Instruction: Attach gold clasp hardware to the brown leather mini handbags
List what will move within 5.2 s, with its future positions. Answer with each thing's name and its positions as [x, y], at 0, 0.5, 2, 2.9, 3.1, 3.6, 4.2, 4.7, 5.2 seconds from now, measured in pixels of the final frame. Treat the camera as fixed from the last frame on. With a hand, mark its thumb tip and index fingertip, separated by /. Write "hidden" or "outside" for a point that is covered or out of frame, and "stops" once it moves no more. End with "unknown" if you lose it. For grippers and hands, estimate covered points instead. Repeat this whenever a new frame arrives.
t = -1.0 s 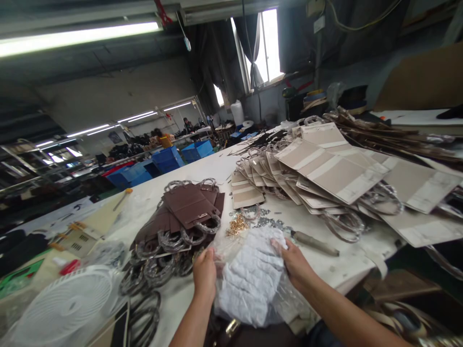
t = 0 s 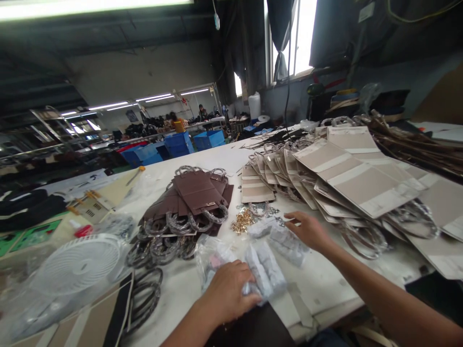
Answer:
clear plastic bag of wrapped hardware: [235, 272] [245, 277] stops
crumpled white tissue wrapping: [262, 228] [265, 213] [266, 219] [260, 215] [258, 213] [246, 206] [233, 208] [247, 213] [247, 215]
tissue-wrapped clasp packet: hidden hidden hidden hidden hidden hidden [283, 234] [273, 222] [267, 208]
left hand: [257, 303]/[253, 290] [269, 213]/[266, 227] [256, 210]/[256, 209] [249, 205]/[249, 201] [239, 201]/[239, 198] [221, 199]/[225, 195] [218, 199]/[221, 197] [251, 212]/[253, 210] [258, 214]/[256, 215]
right hand: [287, 224]/[283, 220] [275, 212]/[276, 217] [269, 205]/[267, 209] [268, 209]/[270, 197] [275, 206]/[274, 199] [281, 210]/[276, 207] [272, 220]/[269, 215] [273, 214]/[268, 206] [267, 204]/[272, 211]

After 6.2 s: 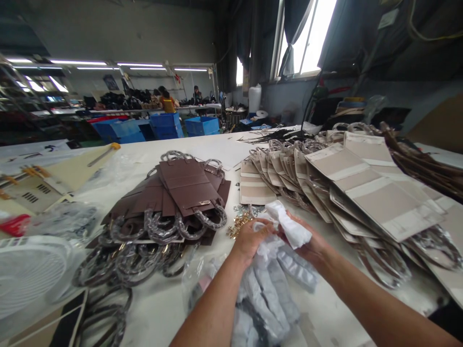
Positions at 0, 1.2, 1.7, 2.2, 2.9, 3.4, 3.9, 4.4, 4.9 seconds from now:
crumpled white tissue wrapping: [259, 229] [267, 235] [267, 232] [271, 241] [264, 238] [267, 237] [270, 238] [271, 232] [274, 240]
tissue-wrapped clasp packet: hidden hidden [313, 253] [306, 247] [284, 222] [288, 220] [290, 219] [287, 218] [305, 229]
left hand: [274, 228]/[270, 228] [263, 220]/[261, 218] [253, 213]/[259, 214] [257, 215]/[256, 221] [276, 226]/[272, 237] [275, 226]/[271, 232] [274, 226]/[274, 231] [275, 224]/[275, 226] [269, 226]/[263, 227]

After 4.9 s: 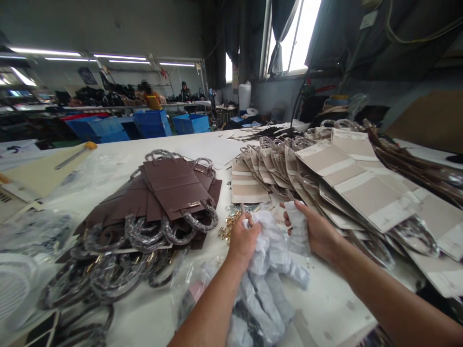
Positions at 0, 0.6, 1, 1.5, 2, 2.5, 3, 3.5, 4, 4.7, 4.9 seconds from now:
crumpled white tissue wrapping: [266, 239] [267, 237] [268, 234] [293, 219] [304, 209] [280, 216] [263, 226] [255, 228] [254, 229] [257, 229] [258, 226]
tissue-wrapped clasp packet: [297, 227] [268, 214] [273, 220] hidden hidden hidden hidden hidden hidden hidden hidden
tissue-wrapped clasp packet: [293, 271] [293, 271] [293, 271] [293, 271] [293, 271] [293, 271] [284, 258] [289, 270] [295, 267] [297, 273] [302, 251]
left hand: [261, 225]/[255, 226] [272, 228]/[274, 233] [256, 219]/[257, 223] [292, 195]/[284, 200] [305, 179]/[298, 184] [272, 186]/[267, 191] [241, 203]/[239, 210] [238, 208]/[234, 215] [237, 209]/[234, 216] [240, 208]/[236, 215] [244, 209]/[239, 216]
right hand: [292, 202]/[282, 209] [268, 214]/[261, 222] [276, 214]/[277, 203] [300, 211]/[290, 207] [320, 200]/[313, 208] [302, 238]/[299, 232] [289, 265]/[286, 257] [288, 265]/[291, 270] [296, 262]/[301, 267] [295, 257]/[299, 265] [312, 234]/[317, 246]

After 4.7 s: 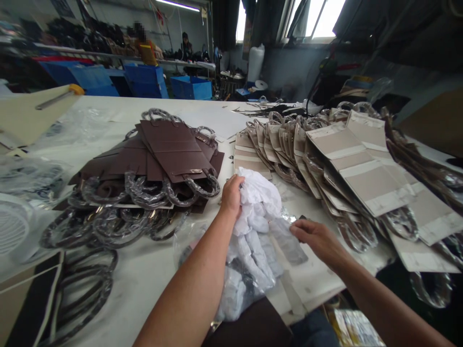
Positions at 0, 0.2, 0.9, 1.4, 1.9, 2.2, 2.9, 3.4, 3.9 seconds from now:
crumpled white tissue wrapping: [258, 200] [260, 197] [279, 200] [264, 200] [264, 199] [264, 199] [263, 193] [264, 197] [266, 203]
tissue-wrapped clasp packet: [289, 241] [300, 222] [292, 208] hidden hidden hidden hidden hidden hidden
tissue-wrapped clasp packet: hidden hidden [281, 257] [270, 248] [285, 238] [281, 243] [305, 211] [337, 176] [277, 206]
left hand: [244, 178]/[238, 185] [248, 179]/[242, 186] [292, 187]/[278, 186] [254, 173]/[248, 175] [254, 176]/[249, 175] [255, 176]/[250, 176] [260, 177]/[254, 176] [262, 176]/[255, 179] [281, 192]/[271, 182]
right hand: [291, 227]/[292, 235] [314, 208]/[315, 219] [283, 185]/[277, 187] [272, 253]/[265, 237] [286, 237]/[280, 238] [285, 254]/[287, 253] [329, 194]/[327, 197] [385, 145]/[379, 145] [276, 184]/[271, 181]

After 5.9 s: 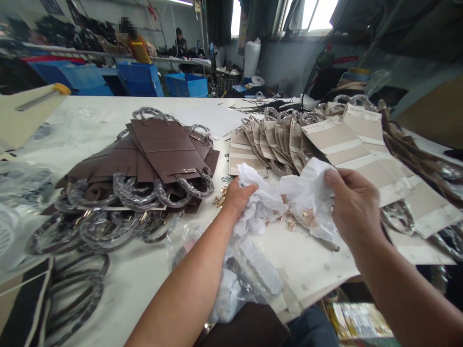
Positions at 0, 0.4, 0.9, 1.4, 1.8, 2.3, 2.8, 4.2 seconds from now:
crumpled white tissue wrapping: [259, 200] [263, 205] [274, 199] [271, 203] [266, 210] [270, 206] [270, 205] [303, 197]
tissue-wrapped clasp packet: [313, 200] [273, 211] [308, 198] [295, 218] hidden hidden hidden hidden
tissue-wrapped clasp packet: [260, 265] [260, 265] [260, 265] [260, 265] [260, 265] [258, 263] [275, 256] [338, 200]
left hand: [259, 188]/[253, 181] [272, 194]/[261, 183] [265, 199]/[261, 186] [263, 196]/[262, 186] [276, 199]/[265, 181] [265, 191]/[260, 186] [265, 191]/[260, 185] [311, 165]/[301, 159]
right hand: [334, 174]/[331, 177] [267, 183]/[268, 188] [327, 170]/[325, 169] [287, 194]/[284, 191] [261, 186]/[258, 186] [265, 275]/[257, 259] [281, 261]/[278, 253] [343, 153]/[326, 161]

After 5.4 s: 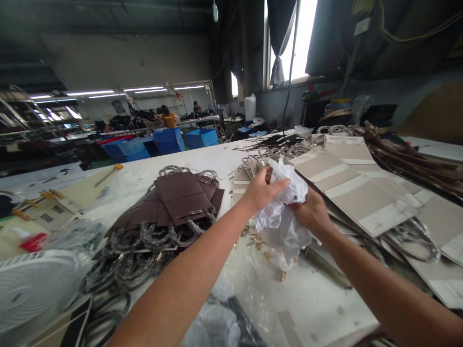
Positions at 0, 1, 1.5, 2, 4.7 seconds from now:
crumpled white tissue wrapping: [284, 210] [281, 193] [271, 193] [264, 195] [268, 195]
tissue-wrapped clasp packet: [288, 241] [315, 271] [315, 271] [315, 271] hidden
left hand: [292, 179]/[280, 168] [271, 217]/[253, 193] [289, 196]/[277, 179] [261, 185]/[260, 187] [255, 194]/[253, 191]
right hand: [283, 197]/[285, 184] [285, 175]/[286, 166] [262, 180]/[259, 172] [274, 204]/[269, 195] [276, 194]/[280, 199]

